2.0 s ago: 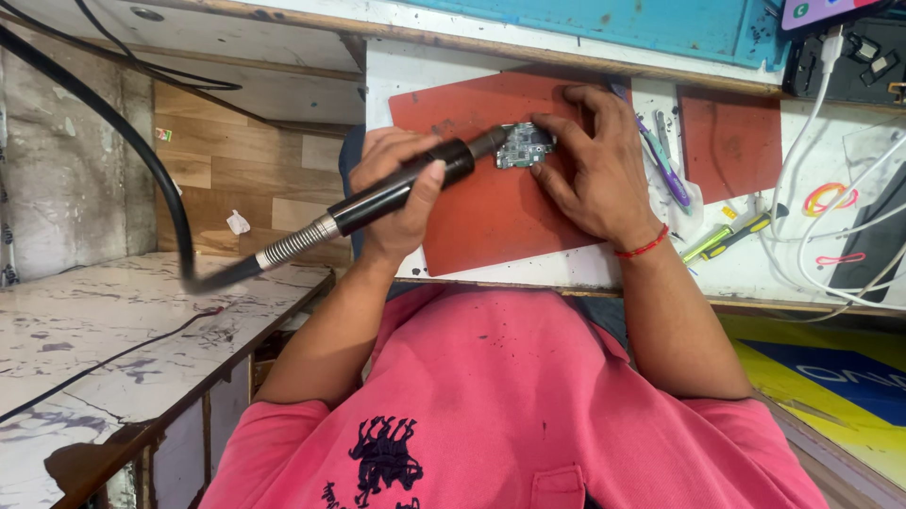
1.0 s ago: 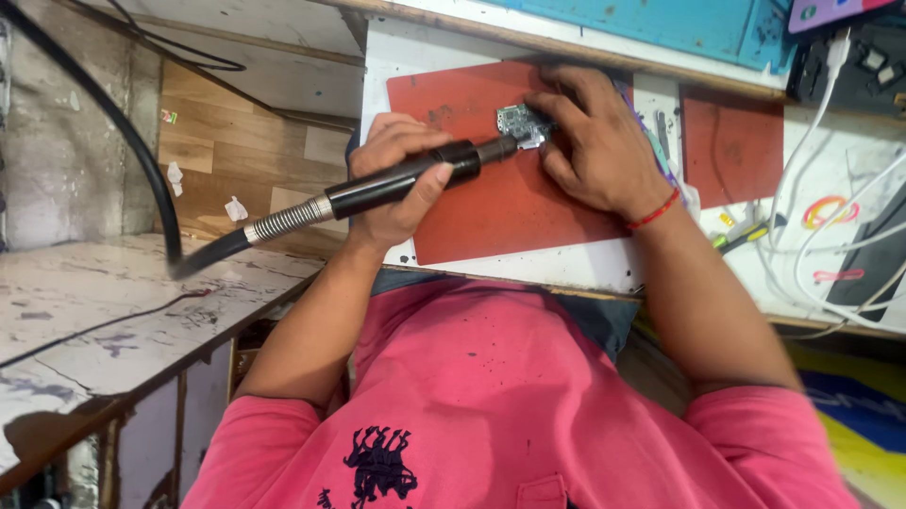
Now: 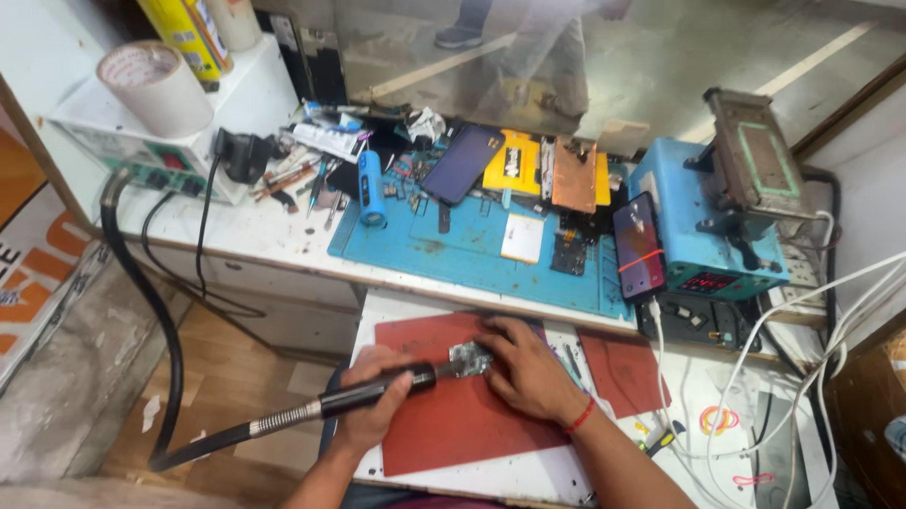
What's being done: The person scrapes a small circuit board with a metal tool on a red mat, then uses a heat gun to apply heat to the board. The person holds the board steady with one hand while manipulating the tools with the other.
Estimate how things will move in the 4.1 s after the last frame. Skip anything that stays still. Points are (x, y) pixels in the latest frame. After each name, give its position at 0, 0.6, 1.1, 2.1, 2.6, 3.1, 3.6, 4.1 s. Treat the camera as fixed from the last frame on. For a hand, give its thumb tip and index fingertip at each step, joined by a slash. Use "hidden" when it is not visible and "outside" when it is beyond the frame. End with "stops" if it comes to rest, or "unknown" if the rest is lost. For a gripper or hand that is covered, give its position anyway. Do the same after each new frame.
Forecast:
black hot air gun with hose: (378, 389) (379, 383) (384, 395) (380, 380) (375, 381) (386, 388) (398, 392) (381, 387)
left hand: (407, 375)/(407, 360) (415, 373)/(409, 352) (414, 383)/(409, 360) (416, 377)/(410, 356) (413, 374)/(406, 353) (417, 380)/(412, 357) (429, 384)/(421, 359) (420, 381)/(411, 354)

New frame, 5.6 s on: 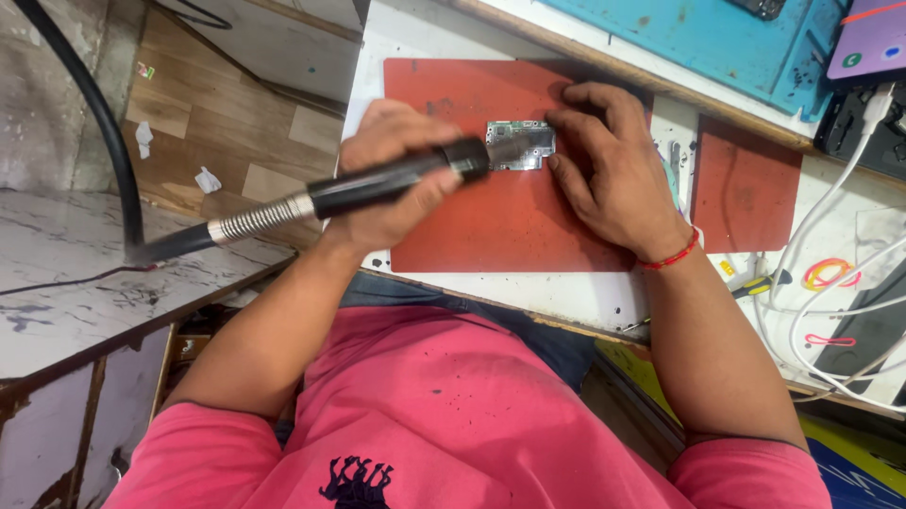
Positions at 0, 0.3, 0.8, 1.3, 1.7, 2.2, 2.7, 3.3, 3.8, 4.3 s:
black hot air gun with hose: (399, 178) (391, 183) (395, 176) (387, 158) (399, 188) (394, 182) (389, 175) (399, 186) (388, 177) (387, 161)
left hand: (451, 166)/(443, 129) (447, 170)/(439, 133) (453, 177)/(448, 142) (447, 161)/(443, 129) (448, 181)/(445, 144) (449, 183)/(446, 147) (447, 175)/(442, 139) (452, 178)/(446, 141) (443, 169)/(438, 133) (445, 158)/(434, 123)

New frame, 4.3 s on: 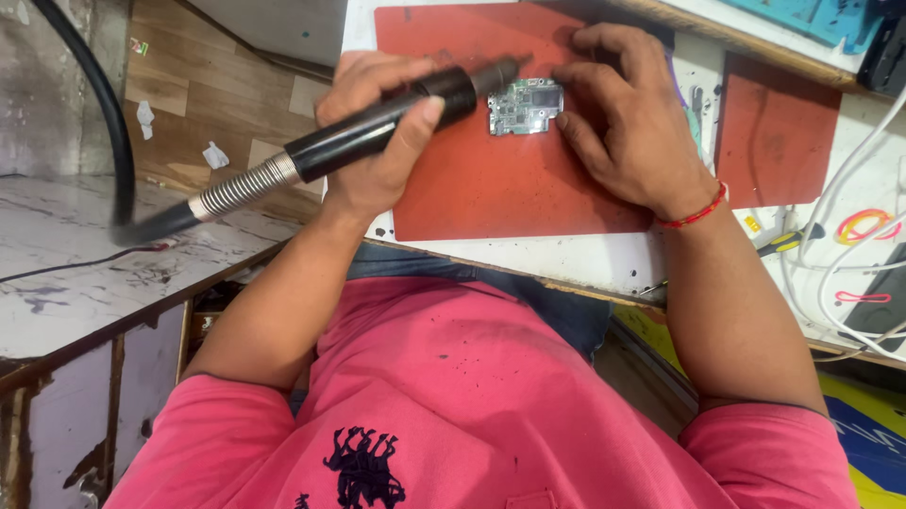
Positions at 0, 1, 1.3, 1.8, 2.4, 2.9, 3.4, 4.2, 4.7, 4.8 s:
black hot air gun with hose: (382, 126) (388, 145) (393, 152) (382, 140) (390, 147) (393, 151) (396, 149) (389, 138) (404, 96) outside
left hand: (445, 118)/(431, 81) (448, 133)/(440, 94) (454, 145)/(445, 100) (443, 137)/(436, 98) (446, 135)/(438, 95) (451, 138)/(443, 99) (451, 137)/(443, 98) (449, 138)/(442, 92) (299, 101)/(335, 81) (164, 6)/outside
right hand: (565, 117)/(568, 76) (562, 116)/(565, 75) (562, 114)/(563, 75) (560, 117)/(561, 76) (561, 117)/(561, 76) (567, 119)/(562, 70) (567, 116)/(563, 70) (539, 141)/(561, 51) (569, 140)/(646, 50) (560, 144)/(642, 49)

